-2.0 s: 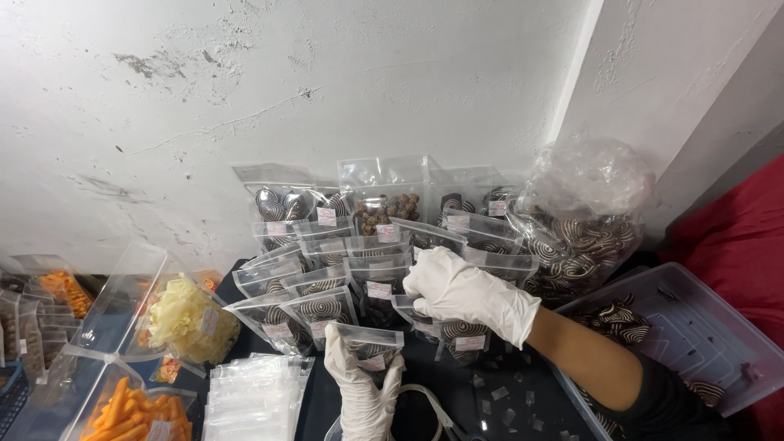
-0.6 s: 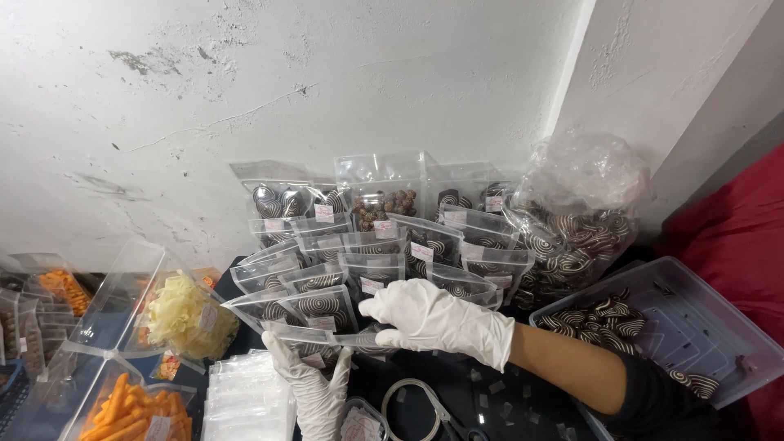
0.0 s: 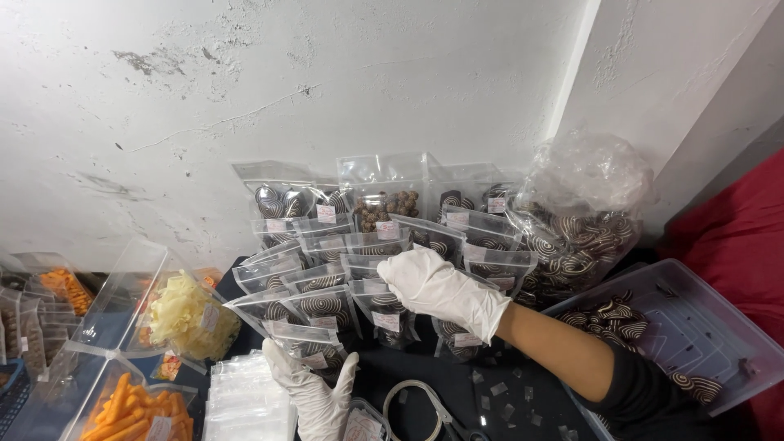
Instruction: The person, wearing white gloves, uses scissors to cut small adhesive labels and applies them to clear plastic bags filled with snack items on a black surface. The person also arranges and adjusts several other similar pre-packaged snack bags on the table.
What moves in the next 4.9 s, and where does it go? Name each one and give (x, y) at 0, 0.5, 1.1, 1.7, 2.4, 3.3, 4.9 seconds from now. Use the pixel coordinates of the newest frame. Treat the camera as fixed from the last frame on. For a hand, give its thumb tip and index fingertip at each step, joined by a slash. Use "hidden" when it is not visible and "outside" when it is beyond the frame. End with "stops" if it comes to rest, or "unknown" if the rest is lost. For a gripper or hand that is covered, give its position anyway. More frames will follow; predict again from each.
clear labeled pouch of striped swirl snacks: (383, 312) (385, 310) (377, 301) (376, 297) (402, 283) (402, 283) (376, 283)
clear labeled pouch of striped swirl snacks: (462, 338) (462, 338) (462, 338) (462, 338) (459, 336) (372, 339) (373, 323)
left hand: (353, 359)/(270, 349) (415, 349)/(373, 318) (418, 346)/(370, 319) (420, 348)/(378, 315) (419, 351)/(371, 316) (399, 359)/(310, 366) (402, 350)/(325, 349)
right hand: (395, 280)/(398, 285) (382, 298)/(394, 292) (377, 284)/(381, 271) (365, 264)/(369, 266) (460, 315)/(473, 322) (367, 305)/(361, 303) (383, 263)/(370, 266)

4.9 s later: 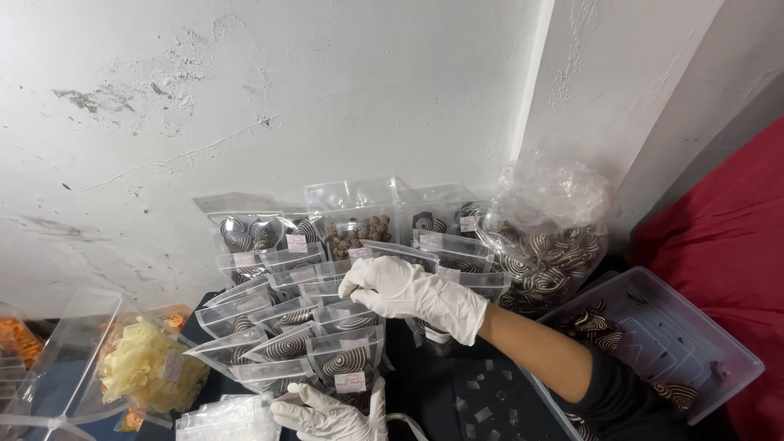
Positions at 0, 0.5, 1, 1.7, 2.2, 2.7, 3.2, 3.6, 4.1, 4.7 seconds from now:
clear labeled pouch of striped swirl snacks: (279, 380) (283, 386) (288, 389) (288, 389) (288, 389) (291, 379) (290, 381) (285, 388) (285, 395) (288, 378)
clear labeled pouch of striped swirl snacks: (349, 318) (369, 324) (384, 312) (370, 310) (355, 320) hidden hidden hidden hidden hidden
clear labeled pouch of striped swirl snacks: (437, 331) (437, 331) (436, 317) (417, 305) (389, 317) (375, 328) stops
clear labeled pouch of striped swirl snacks: (483, 289) (483, 289) (483, 289) (483, 289) (483, 289) (483, 289) (483, 289) (471, 308) (414, 315) (421, 303)
left hand: (383, 383)/(300, 392) (393, 388)/(296, 398) (409, 328)/(374, 285) (400, 329)/(367, 292) (367, 373)/(357, 370) (361, 382)/(270, 375) (363, 387)/(268, 377) (362, 395)/(262, 387) (342, 400)/(260, 404) (322, 389)/(253, 390)
right hand: (356, 294)/(343, 298) (453, 300)/(441, 281) (445, 292)/(455, 293) (401, 281)/(383, 268) (394, 307)/(374, 286) (376, 318)/(366, 316) (399, 312)/(382, 289) (490, 296)/(478, 274) (429, 292)/(423, 293) (377, 342)/(351, 314)

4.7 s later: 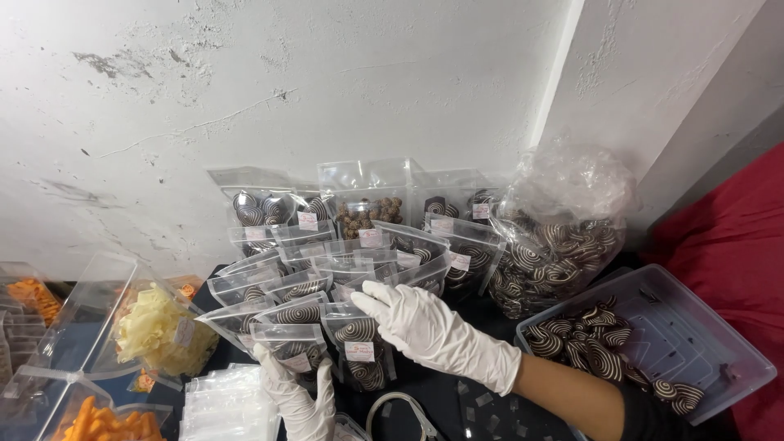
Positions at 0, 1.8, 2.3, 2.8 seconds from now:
clear labeled pouch of striped swirl snacks: (293, 350) (316, 357) stops
right hand: (382, 321)/(357, 292) (435, 427)/(444, 419) (448, 430)/(444, 417) (629, 392)/(604, 343)

